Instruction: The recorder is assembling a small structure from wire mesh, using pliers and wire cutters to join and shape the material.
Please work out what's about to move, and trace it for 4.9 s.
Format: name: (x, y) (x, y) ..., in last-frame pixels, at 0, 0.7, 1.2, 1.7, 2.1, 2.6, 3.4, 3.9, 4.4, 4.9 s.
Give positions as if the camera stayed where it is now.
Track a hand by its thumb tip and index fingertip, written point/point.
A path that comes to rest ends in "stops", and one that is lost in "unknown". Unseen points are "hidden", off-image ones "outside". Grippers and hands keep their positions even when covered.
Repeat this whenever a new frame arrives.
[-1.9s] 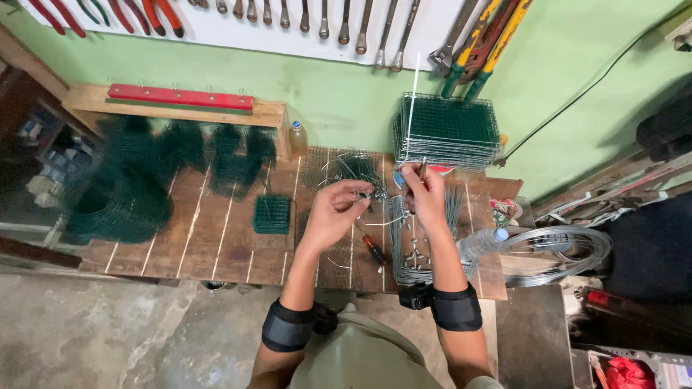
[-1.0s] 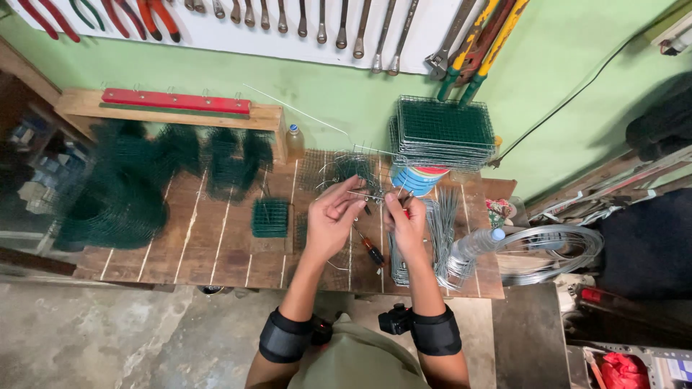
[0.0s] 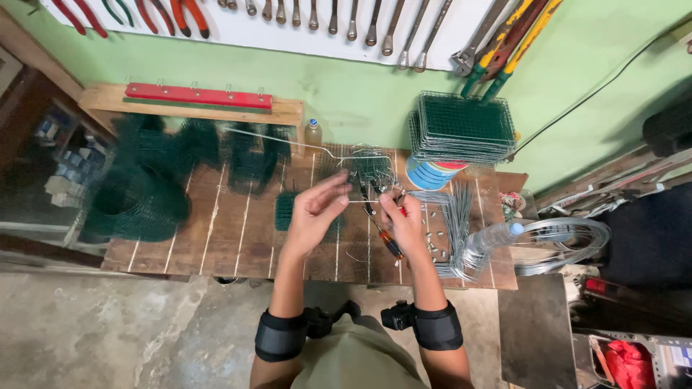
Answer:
wire mesh panel with bent wire frame: (365, 178) (348, 177) (346, 176) (349, 179) (344, 182) (347, 187) (343, 182) (349, 189) (354, 195) (353, 197)
red-handled pliers: (401, 207) (354, 214) (355, 215) (352, 222) (363, 214) (372, 209) (364, 214) (369, 225) (365, 224) (361, 227)
left hand: (344, 201)/(344, 176) (340, 199)/(335, 174) (344, 200)/(339, 177) (341, 203)/(344, 193) (334, 213)/(331, 184) (338, 218)/(341, 191) (338, 211)/(334, 194) (345, 218)/(342, 207) (351, 224)/(347, 208) (346, 222)/(345, 213)
right hand: (384, 198)/(387, 210) (355, 208)/(347, 223) (357, 206)/(348, 225) (356, 207)/(346, 232) (348, 216)/(353, 204) (353, 220)/(363, 199) (346, 214)/(362, 214) (354, 221)/(362, 222) (361, 227)/(360, 206) (357, 222)/(352, 223)

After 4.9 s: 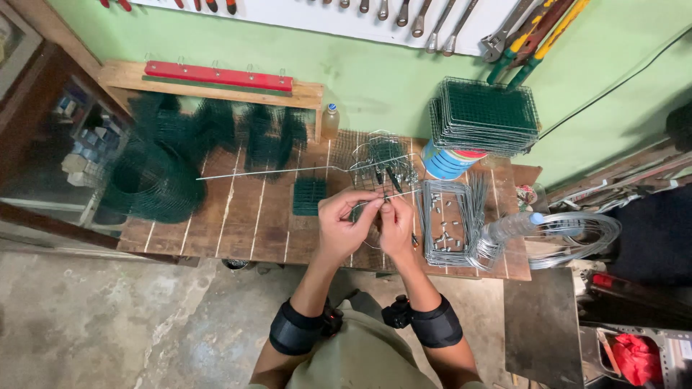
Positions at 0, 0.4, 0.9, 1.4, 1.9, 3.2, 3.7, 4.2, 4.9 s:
wire mesh panel with bent wire frame: (383, 178) (369, 174) (362, 166) (361, 169) (361, 160) (393, 157) (395, 159) (393, 160) (406, 159)
red-handled pliers: (388, 209) (374, 210) (385, 208) (389, 187) (386, 181) (425, 193) (419, 195) (414, 197) (424, 195)
left hand: (377, 202)/(376, 193) (363, 197)/(362, 193) (359, 194)/(353, 170) (359, 195)/(359, 169) (355, 185)/(352, 156) (376, 189)/(375, 153) (369, 186)/(369, 163) (367, 181)/(365, 172) (385, 179)/(377, 163)
right hand: (385, 203)/(377, 205) (374, 200)/(367, 218) (367, 198)/(377, 198) (369, 206)/(380, 179) (363, 191)/(380, 176) (412, 177)/(408, 180) (405, 183)/(400, 183) (399, 183)/(394, 184) (413, 182)/(407, 181)

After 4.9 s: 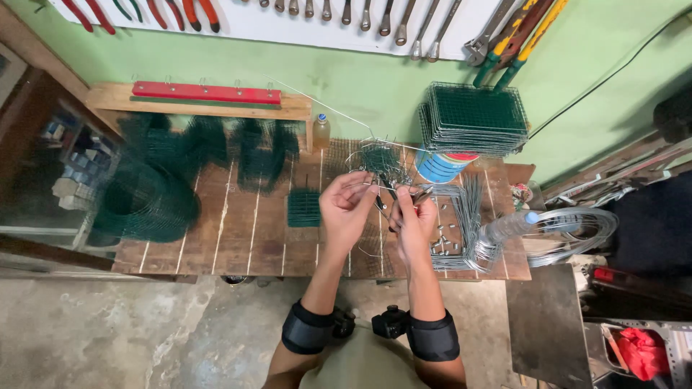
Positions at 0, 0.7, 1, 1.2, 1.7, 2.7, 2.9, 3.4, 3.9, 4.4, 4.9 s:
wire mesh panel with bent wire frame: (394, 169) (424, 157) (455, 148) (460, 146) (468, 151) (465, 161) (466, 159) (469, 163) (461, 164) (460, 165) (455, 164)
red-handled pliers: (414, 203) (442, 189) (470, 183) (479, 182) (482, 188) (480, 195) (479, 192) (482, 192) (475, 194) (471, 195) (478, 194)
left hand: (374, 189)/(365, 173) (398, 179)/(391, 170) (429, 185)/(426, 159) (438, 181)/(438, 156) (442, 176)/(437, 163) (443, 182)/(438, 168) (441, 181)/(439, 168) (462, 192)/(456, 166) (448, 186)/(439, 165) (448, 188)/(441, 165) (445, 190)/(438, 169)
right hand: (403, 190)/(396, 190) (430, 178)/(424, 180) (459, 168)/(455, 175) (466, 168)/(460, 171) (466, 176)/(461, 178) (466, 185)/(462, 190) (465, 185)/(466, 191) (470, 183)/(468, 186) (464, 186)/(464, 189) (460, 189)/(460, 194) (466, 186)/(463, 192)

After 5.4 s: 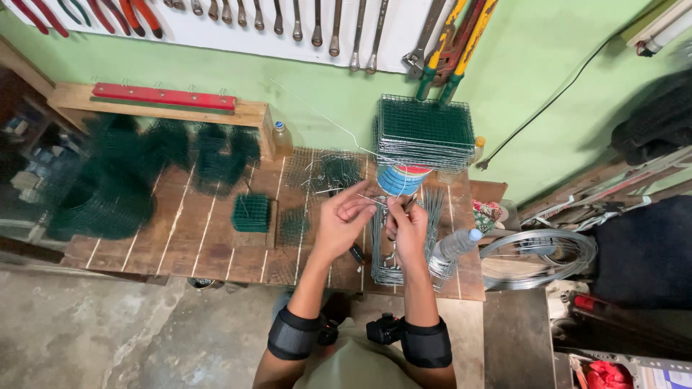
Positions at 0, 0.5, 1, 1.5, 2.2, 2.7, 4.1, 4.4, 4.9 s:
wire mesh panel with bent wire frame: (387, 176) (383, 177) (376, 178) (378, 178) (386, 179) (377, 218) (385, 174) stops
red-handled pliers: (405, 207) (396, 208) (396, 212) (394, 214) (387, 214) (412, 205) (405, 214) stops
left hand: (371, 210)/(366, 180) (365, 204)/(349, 175) (362, 203)/(351, 174) (362, 203)/(355, 188) (364, 199)/(356, 177) (358, 210)/(366, 197) (362, 202)/(357, 178) (360, 199)/(355, 183) (359, 201)/(350, 181)
right hand: (392, 200)/(393, 209) (382, 200)/(383, 207) (381, 201)/(382, 210) (379, 203)/(382, 217) (369, 206)/(369, 214) (400, 198)/(396, 190) (406, 195)/(397, 193) (402, 198)/(393, 194) (396, 199)/(388, 201)

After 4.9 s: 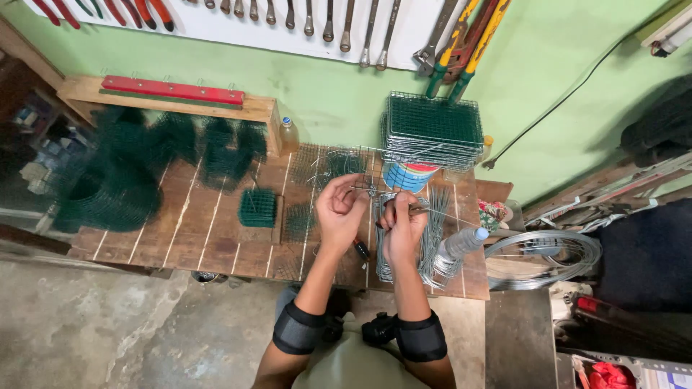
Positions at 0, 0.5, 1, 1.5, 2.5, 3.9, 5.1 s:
wire mesh panel with bent wire frame: (389, 173) (397, 173) (393, 172) (396, 173) (395, 172) (365, 157) (283, 147)
red-handled pliers: (409, 212) (412, 212) (412, 212) (410, 211) (410, 212) (393, 198) (307, 189)
left hand: (365, 195)/(357, 175) (363, 193)/(362, 179) (377, 200)/(373, 172) (375, 198)/(370, 175) (368, 192)/(366, 175) (366, 178)/(362, 162) (290, 166)/(287, 149)
right hand: (403, 194)/(394, 196) (406, 195)/(400, 200) (415, 193)/(405, 191) (413, 193)/(406, 192) (407, 193)/(398, 195) (387, 180)/(382, 193) (306, 169)/(302, 177)

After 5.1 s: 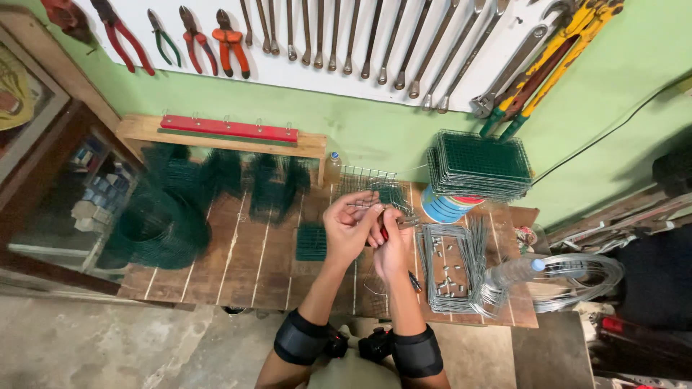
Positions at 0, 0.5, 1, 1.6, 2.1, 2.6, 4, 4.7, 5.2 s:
wire mesh panel with bent wire frame: (367, 189) (359, 198) (353, 202) (349, 202) (340, 205) (344, 208) (328, 202) (304, 207) (300, 218)
red-handled pliers: (390, 229) (374, 241) (368, 241) (368, 244) (368, 249) (372, 248) (388, 263) (384, 274) (384, 274)
orange and black screwdriver: (413, 281) (413, 281) (413, 281) (413, 281) (413, 281) (413, 281) hidden (407, 265) (412, 274)
left hand: (376, 207)/(370, 191) (357, 218)/(352, 199) (347, 220)/(344, 197) (344, 228)/(340, 203) (345, 231)/(339, 214) (341, 231)/(335, 209) (338, 217)/(305, 186) (309, 222)/(293, 176) (299, 211)/(298, 200)
right hand: (390, 210)/(385, 217) (371, 223)/(358, 221) (363, 223)/(351, 219) (356, 226)/(353, 225) (355, 232)/(352, 235) (363, 233)/(364, 234) (398, 243)/(392, 248) (404, 284)/(404, 264) (410, 282)/(420, 279)

